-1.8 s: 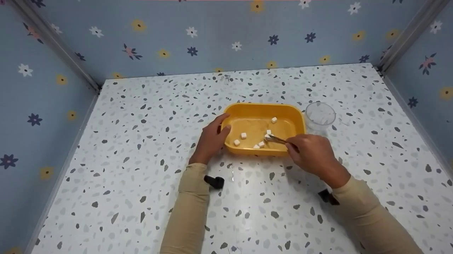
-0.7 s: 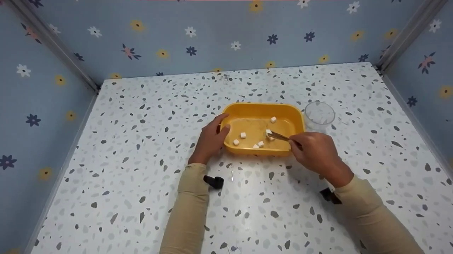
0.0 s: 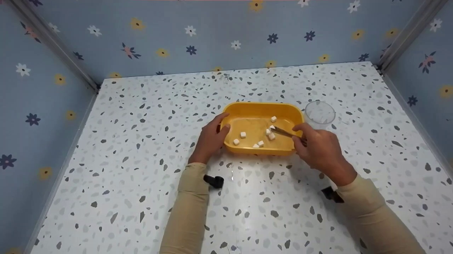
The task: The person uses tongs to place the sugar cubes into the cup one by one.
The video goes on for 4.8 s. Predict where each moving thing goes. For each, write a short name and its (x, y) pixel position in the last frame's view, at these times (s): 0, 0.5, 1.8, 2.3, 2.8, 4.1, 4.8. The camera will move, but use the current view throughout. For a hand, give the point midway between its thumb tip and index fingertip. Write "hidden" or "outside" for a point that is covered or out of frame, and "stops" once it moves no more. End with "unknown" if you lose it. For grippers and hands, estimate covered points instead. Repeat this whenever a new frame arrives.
metal tongs: (284, 133) (287, 128) (308, 115) (320, 110) (326, 110) (324, 117) (318, 114)
white sugar cube: (273, 128) (276, 122) (295, 107) (308, 102) (314, 102) hidden hidden
right hand: (290, 132) (294, 128) (315, 118) (328, 113) (334, 113) (330, 118) (326, 117)

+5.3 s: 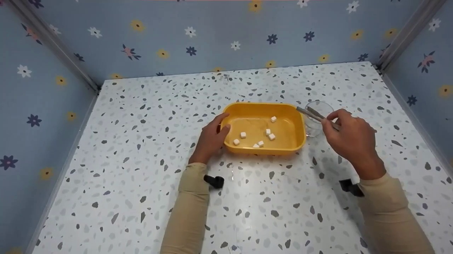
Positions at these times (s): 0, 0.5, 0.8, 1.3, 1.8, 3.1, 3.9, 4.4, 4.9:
metal tongs: (313, 114) (307, 117) (301, 118) (293, 123) (287, 128) (285, 139) stops
right hand: (321, 118) (315, 120) (309, 122) (301, 126) (295, 130) (288, 140) (286, 140) stops

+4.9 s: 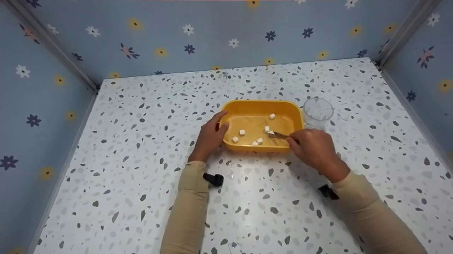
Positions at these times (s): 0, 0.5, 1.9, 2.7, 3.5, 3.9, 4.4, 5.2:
metal tongs: (281, 135) (281, 136) (283, 132) (290, 125) (295, 119) (301, 115) (308, 111) (321, 110)
white sugar cube: (271, 133) (272, 132) (274, 128) (281, 120) (286, 113) (291, 109) (300, 103) (313, 103)
right hand: (283, 136) (284, 136) (286, 134) (294, 126) (300, 122) (307, 118) (314, 114) (329, 113)

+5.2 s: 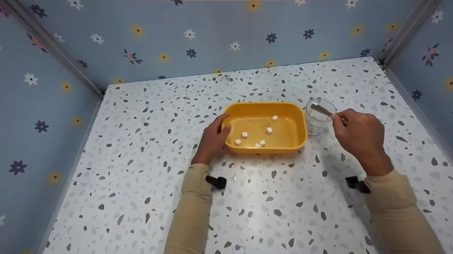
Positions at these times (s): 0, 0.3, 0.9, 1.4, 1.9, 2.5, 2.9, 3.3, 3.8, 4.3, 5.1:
metal tongs: (323, 111) (324, 112) (325, 114) (324, 114) (324, 112) (319, 109) (313, 110) (307, 113) (299, 119) (293, 125) (283, 130)
right hand: (331, 114) (331, 115) (330, 116) (330, 117) (331, 116) (329, 112) (322, 113) (315, 116) (306, 121) (300, 126) (290, 133)

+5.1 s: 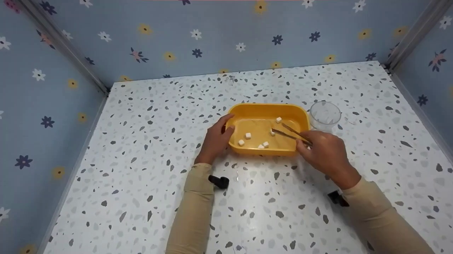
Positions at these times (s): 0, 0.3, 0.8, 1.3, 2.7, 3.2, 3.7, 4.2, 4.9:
right hand: (294, 135) (292, 136) (290, 137) (288, 137) (289, 139) (289, 140) (286, 138) stops

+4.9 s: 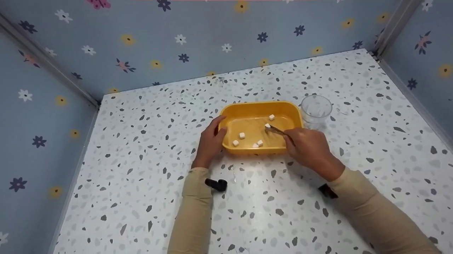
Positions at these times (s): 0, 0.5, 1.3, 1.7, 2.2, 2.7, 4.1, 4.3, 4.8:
metal tongs: (277, 131) (281, 128) (285, 122) (288, 120) (293, 117) (300, 112) (312, 109) (313, 109) (317, 109)
white sugar cube: (268, 126) (271, 122) (276, 117) (279, 115) (283, 111) (292, 106) (303, 102) (304, 102) (308, 103)
right hand: (278, 133) (283, 130) (288, 126) (291, 123) (296, 119) (305, 115) (317, 113) (318, 112) (321, 112)

